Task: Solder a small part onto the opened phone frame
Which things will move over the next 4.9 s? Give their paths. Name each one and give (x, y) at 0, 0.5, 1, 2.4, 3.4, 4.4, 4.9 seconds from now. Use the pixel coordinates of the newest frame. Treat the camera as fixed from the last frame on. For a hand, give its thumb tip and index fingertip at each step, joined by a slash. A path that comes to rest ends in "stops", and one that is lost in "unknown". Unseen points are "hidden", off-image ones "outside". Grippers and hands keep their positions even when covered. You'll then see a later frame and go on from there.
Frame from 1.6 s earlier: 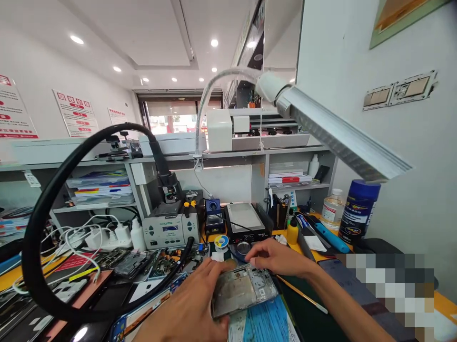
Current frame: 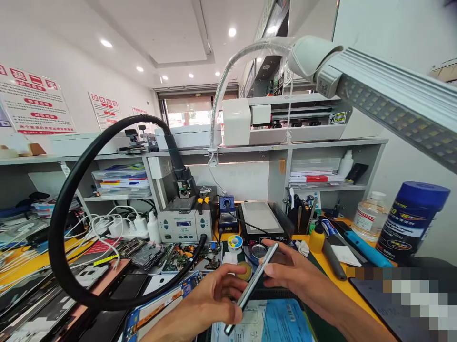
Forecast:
opened silver phone frame: (252, 287) (256, 281) (255, 282) (245, 273) (239, 267) stops
left hand: (236, 324)/(246, 274) (233, 333)/(247, 275) (234, 331)/(246, 274) (234, 305)/(247, 263) (243, 292)/(237, 252) (244, 292)/(234, 254) (242, 288)/(234, 253)
right hand: (264, 263)/(260, 242) (264, 266)/(260, 239) (266, 268)/(261, 238) (268, 283)/(254, 237) (245, 309)/(239, 266) (253, 309)/(239, 265) (255, 303)/(241, 265)

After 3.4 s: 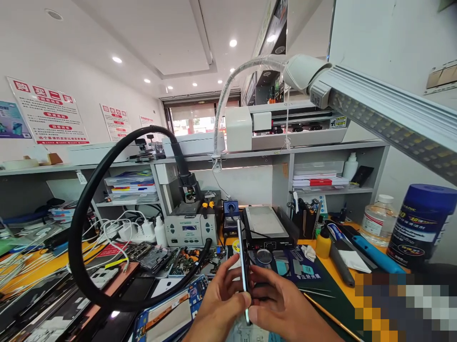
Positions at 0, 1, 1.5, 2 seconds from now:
right hand: (250, 310)/(244, 270) (258, 312)/(244, 269) (259, 305)/(245, 269) (257, 310)/(247, 268)

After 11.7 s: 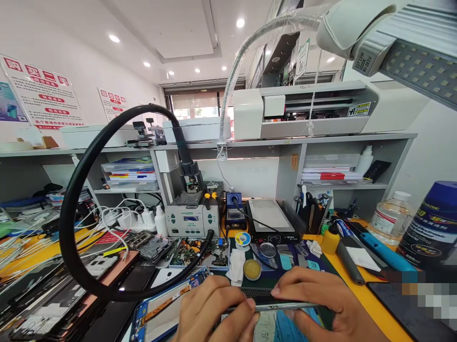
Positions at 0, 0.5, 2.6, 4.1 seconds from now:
opened silver phone frame: (271, 304) (270, 309) (273, 341) (273, 341)
black soldering iron: (236, 215) (236, 215) (227, 222) (295, 238)
left hand: (247, 308)/(252, 308) (245, 282)/(248, 281) (202, 236)/(198, 237) (196, 239)/(193, 242)
right hand: (291, 304)/(272, 305) (279, 287)/(270, 278) (221, 212)/(223, 208) (300, 223)/(293, 224)

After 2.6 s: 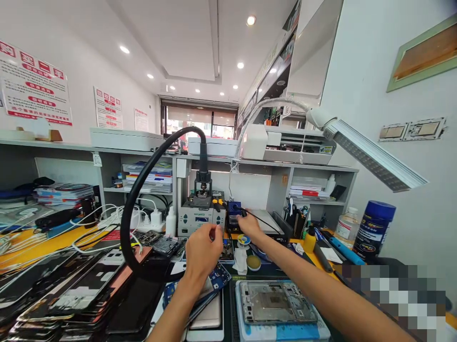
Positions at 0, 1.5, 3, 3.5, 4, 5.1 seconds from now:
black soldering iron: (239, 219) (289, 233) (294, 239) (299, 243) (298, 238) (306, 235)
left hand: (222, 228)/(217, 230) (215, 231)/(211, 234) (192, 298)/(196, 267) unknown
right hand: (233, 212)/(233, 209) (291, 223)/(285, 224) (289, 232)/(284, 233) (284, 237)/(282, 240) (296, 229)/(290, 229) (300, 229)/(296, 230)

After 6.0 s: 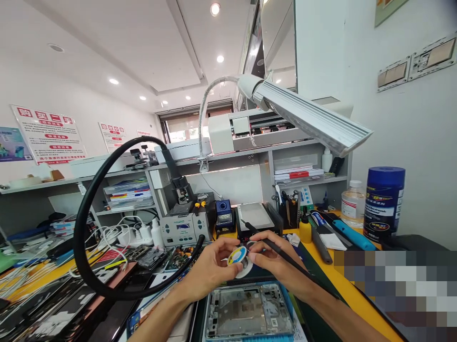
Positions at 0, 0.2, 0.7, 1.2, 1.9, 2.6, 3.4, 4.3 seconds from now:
black soldering iron: (270, 243) (270, 244) (272, 247) (273, 245) (267, 239) (267, 231) (269, 246) (271, 248)
solder wire spool with blue and yellow label: (239, 260) (238, 259) (236, 264) (230, 265) (222, 263) (208, 264) (204, 263) (211, 267)
left hand: (247, 267)/(241, 246) (248, 260)/(244, 250) (244, 259)/(243, 254) (240, 260)/(239, 252) (226, 262)/(230, 252) (215, 262)/(215, 250) (207, 264)/(206, 252) (218, 267)/(219, 256)
right hand: (249, 254)/(250, 242) (249, 254)/(250, 244) (247, 253)/(250, 243) (250, 250)/(251, 239) (251, 245)/(251, 234) (263, 230)/(258, 224) (266, 227)/(266, 237) (265, 239)/(275, 251)

